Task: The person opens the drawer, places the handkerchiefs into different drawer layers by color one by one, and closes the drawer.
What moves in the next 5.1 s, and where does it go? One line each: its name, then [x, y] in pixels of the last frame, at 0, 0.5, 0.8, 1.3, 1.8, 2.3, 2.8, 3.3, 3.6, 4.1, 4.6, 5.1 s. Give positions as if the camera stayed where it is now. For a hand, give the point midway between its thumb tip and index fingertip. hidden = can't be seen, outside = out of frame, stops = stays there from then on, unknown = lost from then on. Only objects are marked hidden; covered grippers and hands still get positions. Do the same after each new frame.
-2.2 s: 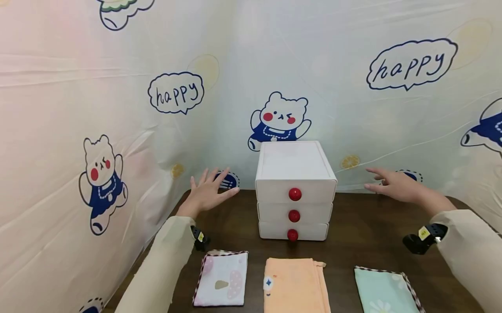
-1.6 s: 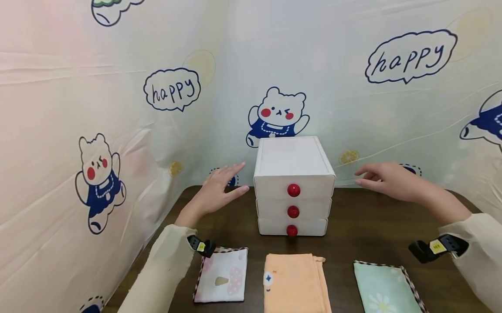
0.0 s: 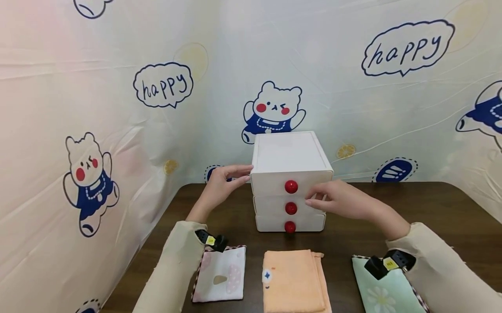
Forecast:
white drawer with red knob: [292, 183] [292, 183] [292, 183] [291, 183] [291, 183] [292, 186] [292, 189] [293, 195] [294, 198] [295, 204] [296, 211] [297, 216]
right hand: [299, 203] [290, 201] [288, 198] [283, 194] [282, 193] [283, 196] [284, 200] [286, 208] [288, 212] [289, 220] [290, 227] [290, 232]

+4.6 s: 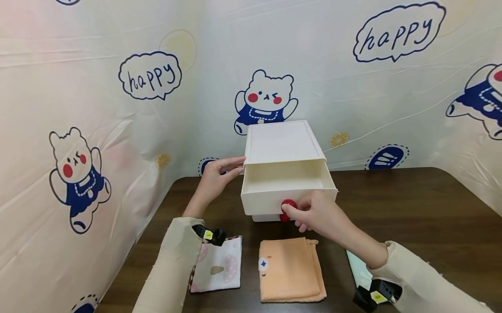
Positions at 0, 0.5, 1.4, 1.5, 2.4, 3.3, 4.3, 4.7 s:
left hand: [237, 163] [237, 163] [237, 163] [237, 163] [237, 163] [237, 163] [235, 169] [234, 180]
right hand: [283, 217] [283, 223] [283, 226] [282, 225] [282, 219] [282, 224] [293, 232] [297, 232]

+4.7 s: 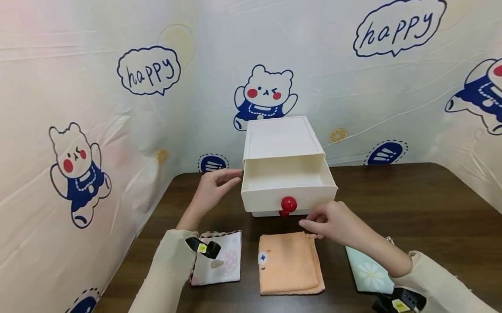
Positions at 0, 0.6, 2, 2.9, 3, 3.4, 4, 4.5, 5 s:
folded orange handkerchief: [290, 263] [290, 263] [290, 263] [291, 259] [291, 259] [291, 259] [292, 259] [293, 258] [299, 256]
left hand: [233, 176] [232, 195] [250, 232] [256, 248] [258, 249] [262, 252] [262, 253] [263, 250] [269, 248]
right hand: [296, 227] [302, 229] [308, 248] [306, 254] [306, 254] [303, 259] [303, 260] [306, 256] [311, 253]

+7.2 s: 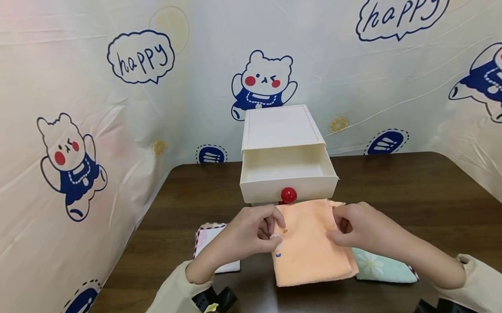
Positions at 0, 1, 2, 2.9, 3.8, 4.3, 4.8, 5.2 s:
folded orange handkerchief: [312, 243] [314, 242] [314, 215] [311, 183] [301, 150] [297, 139] [292, 139] [291, 149]
left hand: [275, 236] [273, 236] [270, 209] [267, 177] [260, 141] [258, 130] [259, 131] [259, 141]
right hand: [328, 235] [332, 234] [330, 208] [329, 180] [318, 144] [312, 136] [310, 136] [305, 143]

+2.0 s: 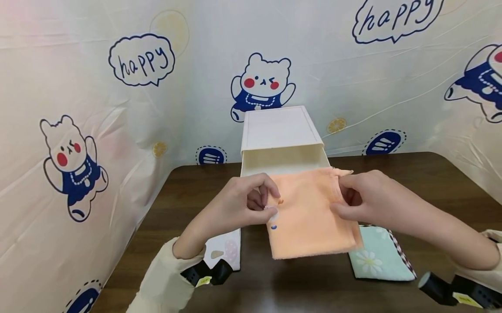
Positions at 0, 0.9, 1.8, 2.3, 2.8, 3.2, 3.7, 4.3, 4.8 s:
folded orange handkerchief: [311, 213] [308, 182] [299, 150] [295, 139] [291, 139] [289, 149] [288, 155] [289, 162] [288, 165]
left hand: [269, 207] [266, 176] [259, 141] [257, 131] [258, 132] [258, 141] [259, 148] [259, 161] [258, 165]
right hand: [327, 207] [326, 179] [316, 144] [309, 136] [308, 137] [303, 144] [302, 148] [300, 159] [302, 165]

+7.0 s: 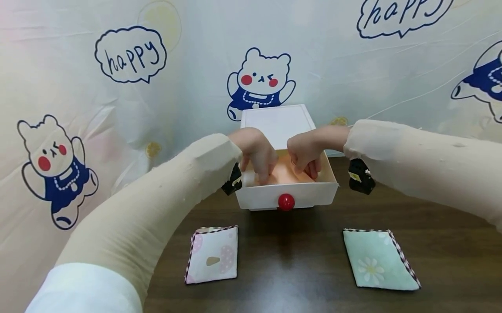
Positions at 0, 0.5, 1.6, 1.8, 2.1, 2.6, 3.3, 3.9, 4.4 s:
left hand: [256, 181] [255, 178] [257, 167] [256, 166] [250, 164] [227, 171] [219, 173] [223, 196] [223, 164]
right hand: [292, 173] [297, 174] [297, 165] [300, 163] [306, 162] [322, 162] [337, 178] [340, 200] [332, 207]

